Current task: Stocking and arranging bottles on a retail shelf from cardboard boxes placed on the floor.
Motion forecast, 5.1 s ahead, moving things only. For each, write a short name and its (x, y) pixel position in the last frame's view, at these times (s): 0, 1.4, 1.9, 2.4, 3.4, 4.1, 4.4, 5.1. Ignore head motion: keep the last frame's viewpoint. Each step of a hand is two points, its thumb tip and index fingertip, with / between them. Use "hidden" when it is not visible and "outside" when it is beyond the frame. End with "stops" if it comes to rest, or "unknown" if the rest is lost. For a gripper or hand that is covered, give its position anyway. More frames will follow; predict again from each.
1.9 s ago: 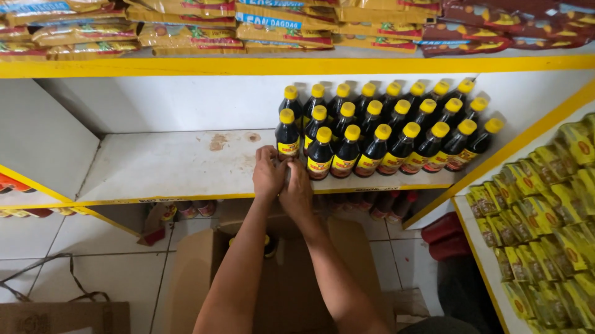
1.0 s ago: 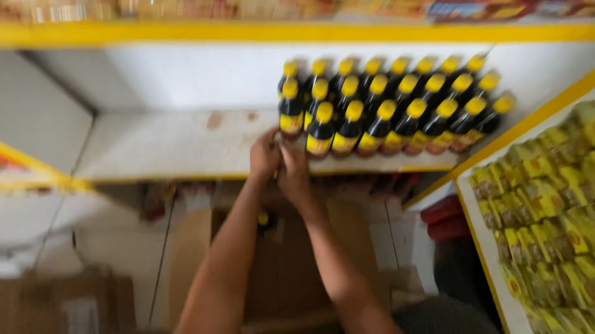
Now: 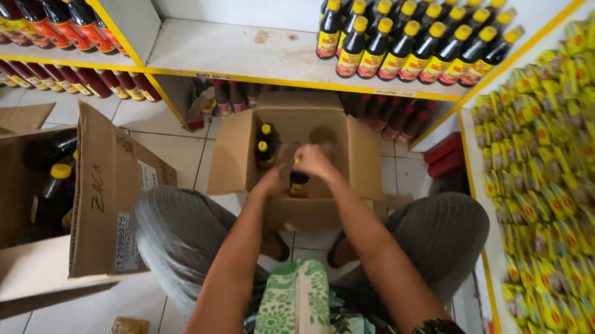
dark sauce bottle with yellow cap: (299, 178) (301, 120) (306, 56) (322, 38) (317, 29) stops
dark sauce bottle with yellow cap: (265, 155) (265, 155) hidden hidden (258, 154) (286, 158) (282, 135) (273, 113)
left hand: (287, 186)/(288, 170) (305, 146)/(295, 120) (300, 83)/(295, 58) (309, 74)/(308, 51) (276, 106)/(276, 101) (277, 150)/(276, 141) (278, 147)/(285, 137) (275, 133)/(272, 126)
right hand: (292, 166)/(295, 161) (309, 148)/(308, 122) (306, 85)/(315, 66) (313, 91)/(322, 71) (262, 147)/(260, 136) (280, 143)/(279, 138) (293, 101)/(291, 92) (283, 131)/(279, 119)

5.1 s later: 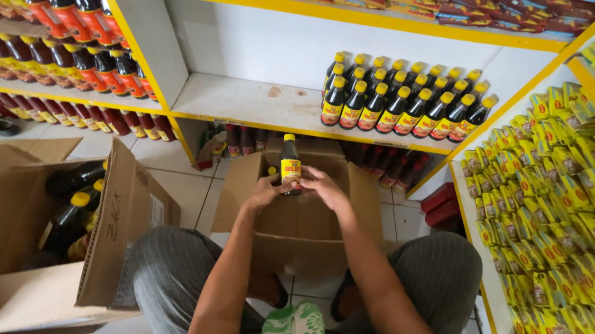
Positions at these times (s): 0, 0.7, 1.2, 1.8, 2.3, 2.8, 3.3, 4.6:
dark sauce bottle with yellow cap: (290, 165) (296, 93) (310, 75) (315, 71) (314, 61) stops
dark sauce bottle with yellow cap: (272, 174) (272, 174) (272, 174) (272, 174) (272, 174) (286, 189) (301, 206) (290, 131)
left hand: (292, 184)/(288, 176) (300, 121)/(289, 101) (304, 104)/(299, 86) (307, 99)/(303, 87) (296, 102)/(297, 98) (274, 176)/(276, 181) (285, 190)/(286, 189) (294, 150)/(285, 130)
right hand: (300, 182)/(295, 171) (299, 135)/(298, 115) (299, 115)/(305, 100) (300, 117)/(314, 95) (305, 124)/(304, 108) (275, 186)/(277, 183) (309, 194)/(300, 189) (297, 147)/(301, 130)

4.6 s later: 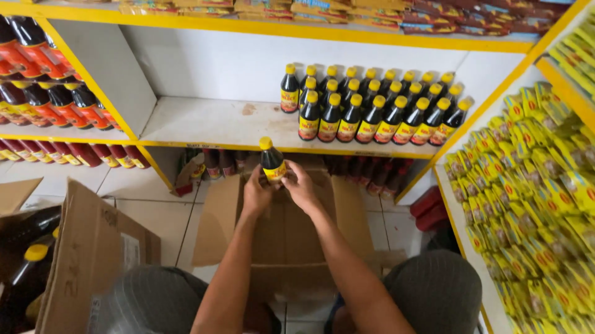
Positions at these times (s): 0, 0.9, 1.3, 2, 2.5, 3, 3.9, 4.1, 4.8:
dark sauce bottle with yellow cap: (272, 161) (285, 118) (290, 114) (284, 111) stops
left hand: (279, 184)/(266, 163) (285, 137)/(277, 118) (290, 134)/(281, 116) (280, 149)/(276, 141) (237, 229)/(233, 225) (224, 239)/(216, 227) outside unknown
right hand: (282, 179)/(283, 161) (279, 167)/(287, 139) (281, 164)/(290, 137) (304, 177)/(309, 171) (334, 225)/(334, 223) (330, 212)/(332, 210) (239, 176)/(235, 170) (220, 192)/(218, 187) (204, 207)/(207, 201)

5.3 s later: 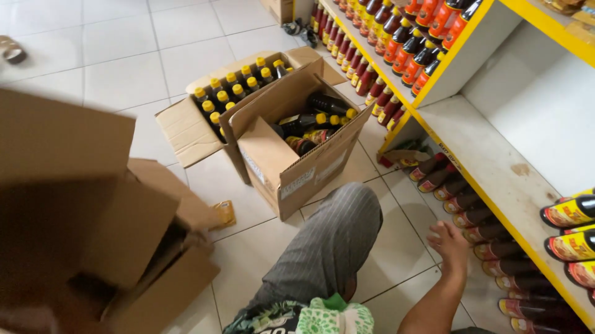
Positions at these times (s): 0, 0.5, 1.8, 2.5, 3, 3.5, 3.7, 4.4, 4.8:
cardboard box marked ZACK: (297, 139) (297, 139) (360, 167) (474, 271) outside (510, 331) (487, 323) outside (477, 327)
right hand: (439, 222)/(438, 219) (374, 143)/(382, 110) (410, 231)/(410, 232) outside outside outside outside outside (588, 321)/(593, 332)

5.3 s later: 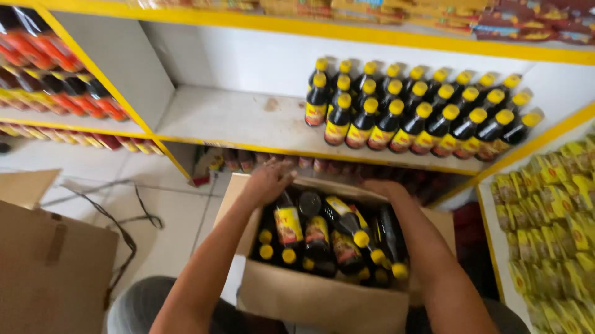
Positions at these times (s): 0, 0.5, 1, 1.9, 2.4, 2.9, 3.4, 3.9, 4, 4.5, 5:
cardboard box marked ZACK: (330, 243) (333, 225) (328, 231) (340, 221) stops
dark sauce bottle with yellow cap: (346, 220) (346, 220) (346, 220) (347, 172) (336, 165) (316, 107) (319, 98) (322, 93) (322, 94) stops
dark sauce bottle with yellow cap: (391, 239) (391, 239) (391, 239) (391, 239) (391, 239) (391, 239) (391, 239) (391, 239) (391, 239) (391, 239) (375, 210)
left hand: (293, 174)/(287, 162) (294, 160)/(281, 162) (282, 166)/(272, 168) (333, 184)/(336, 172) (335, 193)/(326, 167) (318, 127)/(303, 103) (315, 126)/(303, 100) (309, 122)/(304, 110) (309, 123)/(306, 109) (301, 130)/(301, 117) (315, 204)/(316, 191)
right hand: (351, 174)/(355, 174) (394, 182)/(399, 175) (364, 187)/(369, 181) (357, 166)/(347, 161) (340, 175)/(333, 165) (316, 133)/(324, 115) (313, 136)/(321, 120) (313, 138)/(323, 119) (314, 139)/(323, 119) (321, 144)/(322, 135) (381, 214)/(379, 198)

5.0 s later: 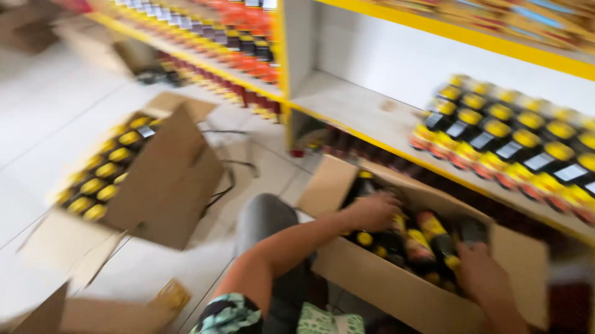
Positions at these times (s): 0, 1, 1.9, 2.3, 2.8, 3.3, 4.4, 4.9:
dark sauce bottle with yellow cap: (472, 237) (397, 204) (413, 126) (416, 117) (431, 103) (434, 104) (426, 104) (426, 104)
dark sauce bottle with yellow cap: hidden (474, 260) (474, 260) (474, 260) (474, 260) (474, 260) (474, 260) (449, 242)
left hand: (395, 227)/(400, 215) (378, 189)/(398, 204) (401, 150)/(401, 122) (401, 139)/(402, 112) (413, 128)/(410, 114) (415, 123)/(412, 117) (391, 183)/(385, 183) (415, 202)/(415, 195)
right hand: (459, 266)/(462, 251) (404, 216)/(408, 200) (404, 154)/(413, 137) (390, 152)/(400, 139) (394, 147)/(407, 130) (391, 140)/(414, 128) (416, 223)/(420, 219) (455, 261)/(456, 238)

